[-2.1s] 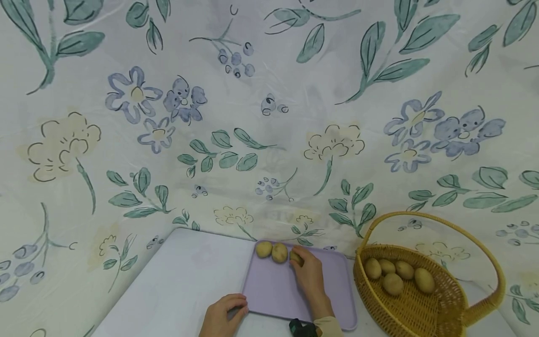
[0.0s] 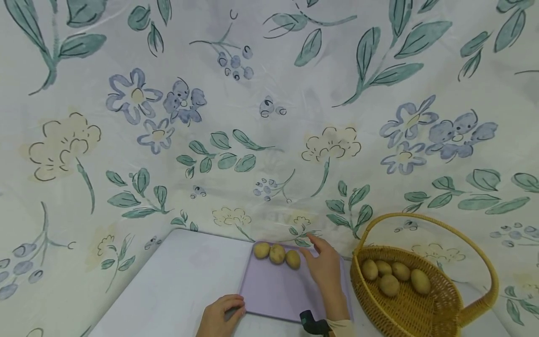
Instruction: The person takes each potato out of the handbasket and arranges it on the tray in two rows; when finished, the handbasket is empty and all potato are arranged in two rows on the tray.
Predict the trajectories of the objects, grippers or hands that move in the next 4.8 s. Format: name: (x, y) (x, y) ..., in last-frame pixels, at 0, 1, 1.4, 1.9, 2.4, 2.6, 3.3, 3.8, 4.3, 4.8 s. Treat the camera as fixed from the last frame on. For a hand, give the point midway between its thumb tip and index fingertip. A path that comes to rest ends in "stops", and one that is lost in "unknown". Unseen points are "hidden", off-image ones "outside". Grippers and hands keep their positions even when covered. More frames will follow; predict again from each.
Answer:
right hand: (299, 242) (365, 249) (383, 258) (387, 265) (387, 272) (385, 274) (380, 281) (378, 283) stops

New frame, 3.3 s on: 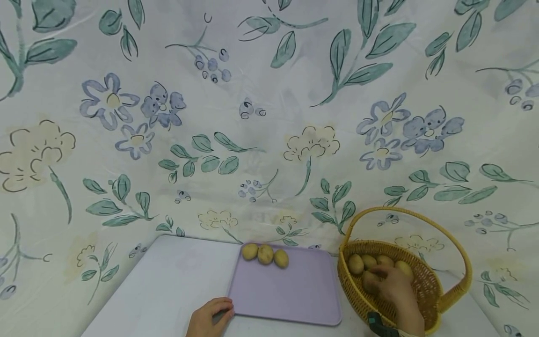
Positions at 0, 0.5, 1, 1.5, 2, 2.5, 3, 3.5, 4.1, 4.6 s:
round potato: (371, 281) (370, 281) (370, 281) (370, 282) (370, 281) (371, 275) (372, 272) (368, 266) (358, 264) (345, 262)
right hand: (365, 275) (363, 277) (363, 277) (363, 278) (363, 279) (365, 271) (364, 267) (362, 263) (351, 260) (339, 258)

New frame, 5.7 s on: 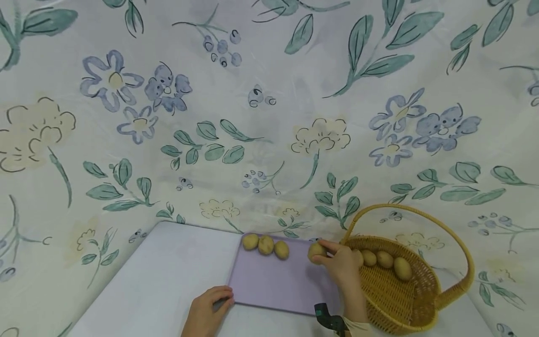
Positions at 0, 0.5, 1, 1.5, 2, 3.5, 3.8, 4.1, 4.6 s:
round potato: (318, 253) (307, 251) (301, 249) stops
right hand: (311, 250) (299, 247) (294, 245) (294, 246) (294, 246) (294, 243) (301, 239) (310, 237) (336, 239)

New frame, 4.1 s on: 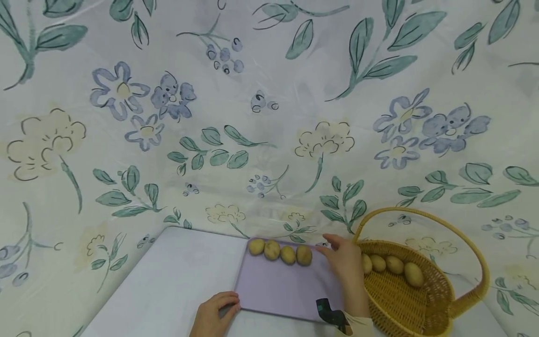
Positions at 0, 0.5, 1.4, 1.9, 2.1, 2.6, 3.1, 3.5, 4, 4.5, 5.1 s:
large oval potato: (414, 274) (414, 274) (414, 274) (414, 274) (414, 274) (412, 270) (413, 273) (412, 275) (412, 275) (413, 273) (409, 260)
right hand: (316, 242) (343, 243) (386, 257) (393, 260) (397, 262) (405, 264) (405, 266) (402, 269) (403, 270) (406, 264) (401, 251)

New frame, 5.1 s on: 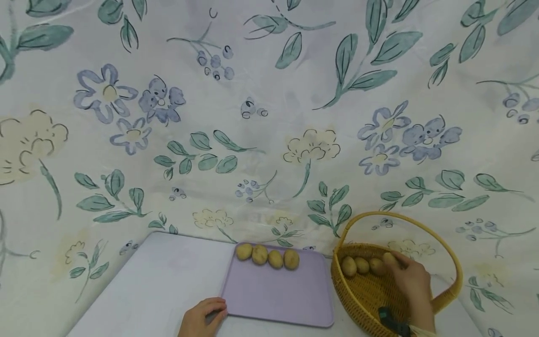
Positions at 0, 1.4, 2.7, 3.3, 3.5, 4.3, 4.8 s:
large oval potato: (391, 261) (373, 257) (308, 248) (282, 248) (276, 249) (249, 251) (243, 253)
right hand: (384, 252) (366, 252) (300, 245) (274, 244) (268, 245) (241, 249) (236, 252)

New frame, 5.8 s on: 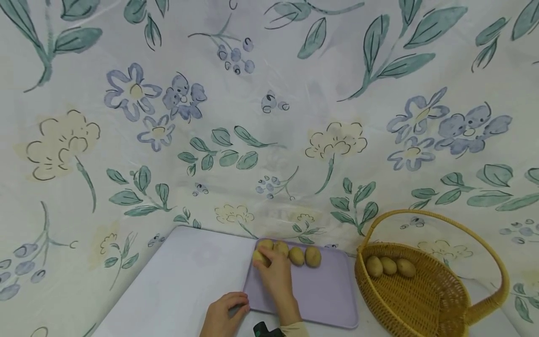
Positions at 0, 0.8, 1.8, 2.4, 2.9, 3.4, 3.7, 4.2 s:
right hand: (251, 255) (248, 261) (246, 262) (248, 257) (256, 246) (278, 241) (303, 238) (350, 242)

